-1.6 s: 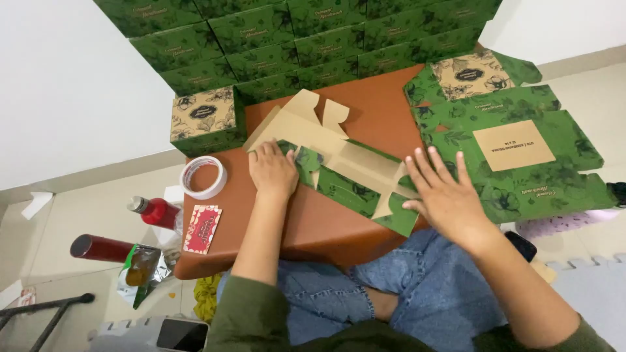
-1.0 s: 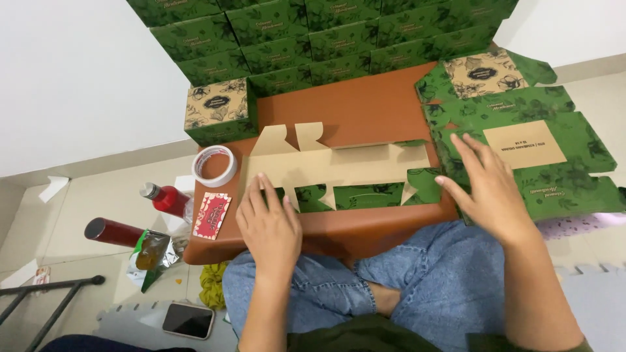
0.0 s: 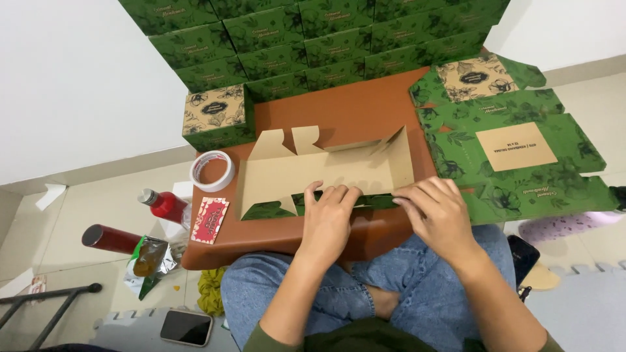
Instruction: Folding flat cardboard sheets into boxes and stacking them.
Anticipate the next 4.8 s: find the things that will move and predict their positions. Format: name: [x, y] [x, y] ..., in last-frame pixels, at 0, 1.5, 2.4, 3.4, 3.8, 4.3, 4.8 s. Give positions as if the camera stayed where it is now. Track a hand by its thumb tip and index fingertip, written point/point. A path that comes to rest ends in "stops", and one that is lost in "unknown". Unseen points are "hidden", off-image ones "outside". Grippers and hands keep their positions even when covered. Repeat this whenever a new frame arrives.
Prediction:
green floral cardboard box with tan lid: [331, 174] [339, 174] [337, 165] [342, 166] stops
left hand: [343, 203]/[360, 195] [341, 255]/[337, 250] [322, 233]/[319, 232] [324, 221]/[324, 208] [326, 220]/[323, 208] [326, 221]/[325, 210] [328, 222]/[327, 214]
right hand: [398, 198]/[394, 196] [387, 277]/[371, 262] [350, 213]/[346, 210] [397, 186]/[387, 180] [372, 197]/[365, 191] [373, 198]/[360, 189] [353, 216]/[341, 205]

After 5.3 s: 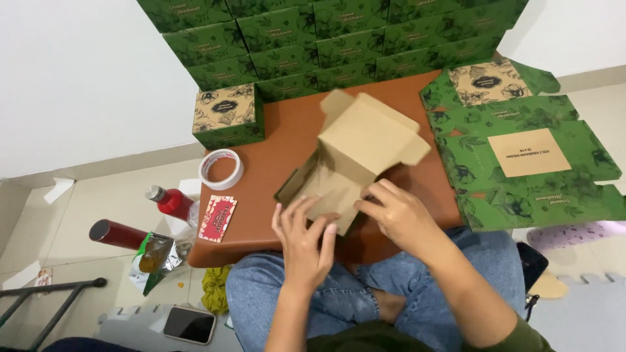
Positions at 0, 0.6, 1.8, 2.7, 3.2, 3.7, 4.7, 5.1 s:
red thank-you card: [217, 218] [217, 218] [217, 218] [217, 218] [214, 214] [315, 202] [338, 184] [342, 182]
left hand: [333, 224]/[336, 216] [310, 213]/[321, 174] [310, 197]/[322, 188] [255, 211]/[250, 192] [218, 226]/[217, 225] [307, 215]/[314, 208] [331, 176]/[332, 177] [295, 137]/[267, 111]
right hand: [378, 210]/[359, 203] [353, 236]/[349, 222] [360, 219]/[356, 217] [347, 230]/[342, 204] [349, 226]/[345, 211] [342, 216]/[335, 194] [358, 183]/[360, 183] [366, 122]/[364, 111]

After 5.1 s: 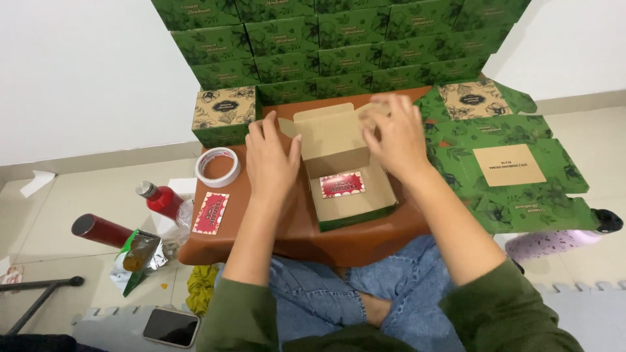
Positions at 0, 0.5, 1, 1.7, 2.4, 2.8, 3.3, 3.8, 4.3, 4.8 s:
green floral cardboard box with tan lid: [342, 166] [350, 172] [354, 185] [353, 186] [355, 186] [352, 185] [354, 190] [358, 172] outside outside
left hand: [298, 139]/[272, 113] [296, 165]/[282, 136] [306, 187]/[300, 152] [314, 211]/[312, 172] [323, 220]/[323, 209] [330, 226]/[322, 216] [331, 233]/[322, 218] [326, 221]/[315, 197] outside outside
right hand: [366, 129]/[365, 119] [397, 166]/[399, 126] [402, 173]/[388, 138] [399, 201]/[383, 170] [398, 212]/[397, 195] [398, 214]/[394, 202] [379, 234]/[398, 206] [379, 228]/[401, 192] outside outside

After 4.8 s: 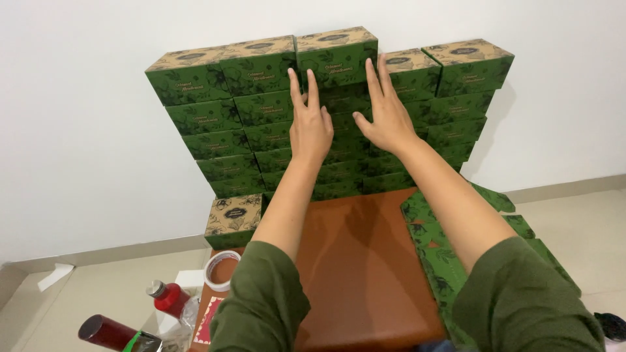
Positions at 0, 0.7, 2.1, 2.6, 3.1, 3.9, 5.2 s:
flat green floral cardboard box sheet: [452, 252] [452, 252] [452, 252] [471, 256] [470, 260] [359, 277] [323, 259]
left hand: [320, 106]/[309, 69] [341, 218]/[346, 194] [422, 330]/[433, 308] [417, 334]/[435, 308] [415, 332]/[438, 309] outside/[334, 327] [292, 296]/[291, 292]
right hand: [355, 112]/[366, 59] [420, 220]/[417, 180] [453, 327]/[443, 291] [473, 299]/[465, 295] [524, 295]/[522, 290] [433, 329]/[446, 323] [322, 308]/[325, 284]

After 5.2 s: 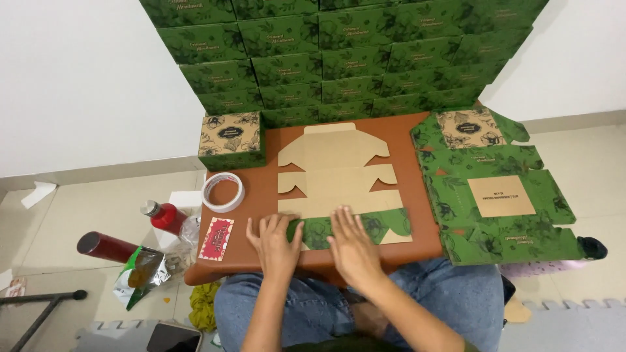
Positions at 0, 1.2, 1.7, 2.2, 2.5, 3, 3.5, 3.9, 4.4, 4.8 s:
flat green floral cardboard box sheet: [340, 188] [340, 184] [344, 187] [339, 185] [342, 200] [342, 199] [340, 199] [336, 197] [339, 200] [339, 202]
left hand: [300, 224]/[299, 220] [296, 229]/[294, 212] [301, 235]/[303, 226] [294, 234]/[296, 224] [288, 278]/[297, 237] [291, 220]/[280, 216] [288, 218]/[278, 202] [285, 218]/[277, 200] [289, 217]/[280, 204] [288, 220]/[279, 212]
right hand: [330, 235]/[333, 212] [316, 253]/[320, 220] [350, 251]/[360, 218] [355, 255]/[369, 214] [401, 265]/[390, 238] [387, 218]/[406, 186] [316, 216]/[325, 189] [323, 244]/[325, 208] [317, 208]/[322, 184] [346, 207]/[347, 184]

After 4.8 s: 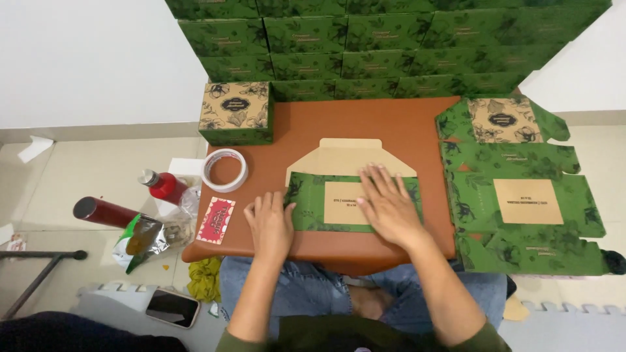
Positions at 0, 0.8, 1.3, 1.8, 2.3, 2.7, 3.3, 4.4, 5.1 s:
flat green floral cardboard box sheet: [352, 194] [356, 206] [355, 210] [353, 210] [373, 201] [330, 206] [329, 210] [333, 197] [345, 166]
left hand: [294, 206]/[285, 196] [347, 207]/[337, 168] [352, 221]/[347, 187] [353, 221]/[346, 188] [339, 229]/[336, 214] [297, 233]/[286, 199] [301, 232]/[292, 201] [331, 260]/[326, 229] [334, 229]/[320, 192]
right hand: [358, 199]/[362, 172] [376, 257]/[410, 219] [379, 197]/[388, 174] [386, 257]/[394, 231] [436, 221]/[446, 204] [352, 247]/[353, 209] [331, 182]/[341, 153] [413, 197]/[412, 187] [408, 170]/[409, 136]

